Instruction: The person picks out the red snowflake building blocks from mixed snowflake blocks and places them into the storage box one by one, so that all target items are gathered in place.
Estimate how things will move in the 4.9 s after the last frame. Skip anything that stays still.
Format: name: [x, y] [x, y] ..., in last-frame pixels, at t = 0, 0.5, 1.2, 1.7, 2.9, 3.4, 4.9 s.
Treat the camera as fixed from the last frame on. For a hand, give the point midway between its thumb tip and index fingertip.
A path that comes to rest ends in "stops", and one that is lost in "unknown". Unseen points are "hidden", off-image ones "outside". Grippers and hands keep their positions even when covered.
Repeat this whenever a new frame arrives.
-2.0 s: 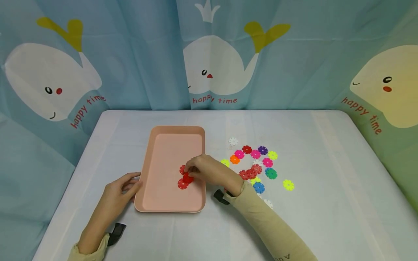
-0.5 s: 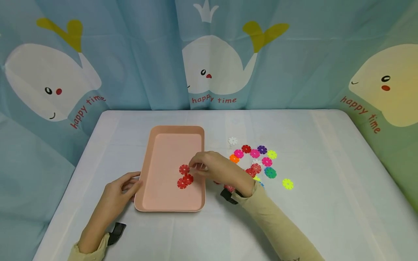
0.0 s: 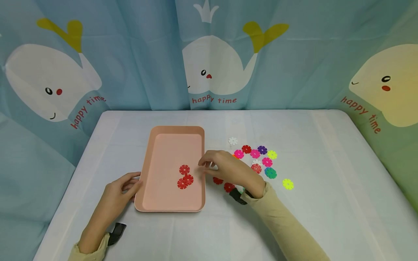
red snowflake block: hidden hidden [222, 173] [223, 173] [226, 174] [224, 171] [209, 168]
right hand: [209, 172] [218, 172] [226, 174] [228, 176] [232, 174] [232, 172] [217, 169]

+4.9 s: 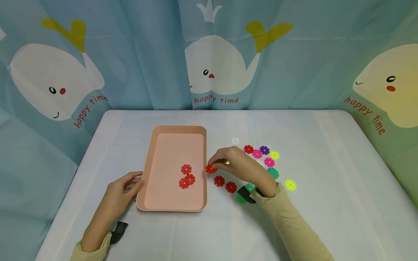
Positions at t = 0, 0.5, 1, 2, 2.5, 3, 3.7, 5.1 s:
red snowflake block: [211, 168] [203, 173] [194, 178] [187, 187] [187, 190] stops
right hand: [219, 169] [210, 173] [203, 177] [194, 187] [193, 190] [193, 190] [196, 186] [219, 180]

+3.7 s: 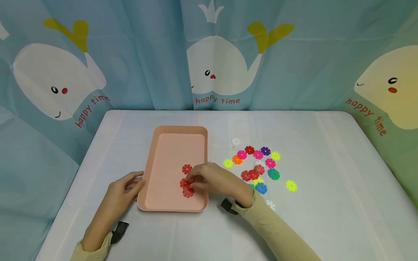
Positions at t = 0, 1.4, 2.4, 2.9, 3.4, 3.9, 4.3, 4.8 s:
right hand: [197, 186] [220, 180] [226, 181] [223, 183] [224, 185] [225, 186] stops

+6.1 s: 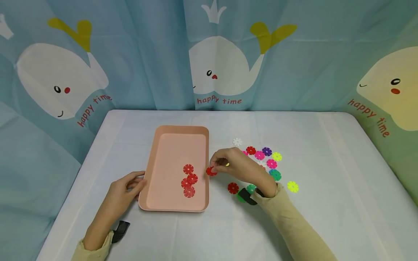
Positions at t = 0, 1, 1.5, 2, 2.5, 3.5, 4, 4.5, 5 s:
red snowflake block: [212, 171] [198, 166] [194, 167] stops
right hand: [220, 172] [207, 165] [202, 166] [202, 166] [200, 166] [200, 169] [206, 170] [212, 174] [223, 176]

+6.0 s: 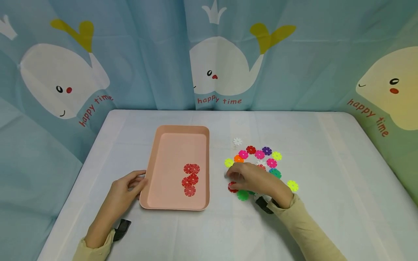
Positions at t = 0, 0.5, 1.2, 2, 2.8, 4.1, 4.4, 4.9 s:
red snowflake block: [233, 187] [233, 187] [233, 186] [232, 183] [223, 177] [211, 168] [210, 167] [204, 163]
right hand: [237, 185] [240, 189] [240, 189] [239, 186] [231, 179] [217, 168] [217, 167] [211, 163]

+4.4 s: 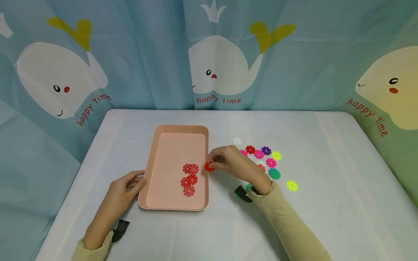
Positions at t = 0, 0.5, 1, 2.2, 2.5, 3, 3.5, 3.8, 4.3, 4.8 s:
red snowflake block: [210, 167] [203, 163] [198, 161] [192, 162] stops
right hand: [216, 168] [210, 163] [205, 161] [198, 161] [198, 161] [196, 160] [195, 161] [196, 161] [201, 162] [205, 163]

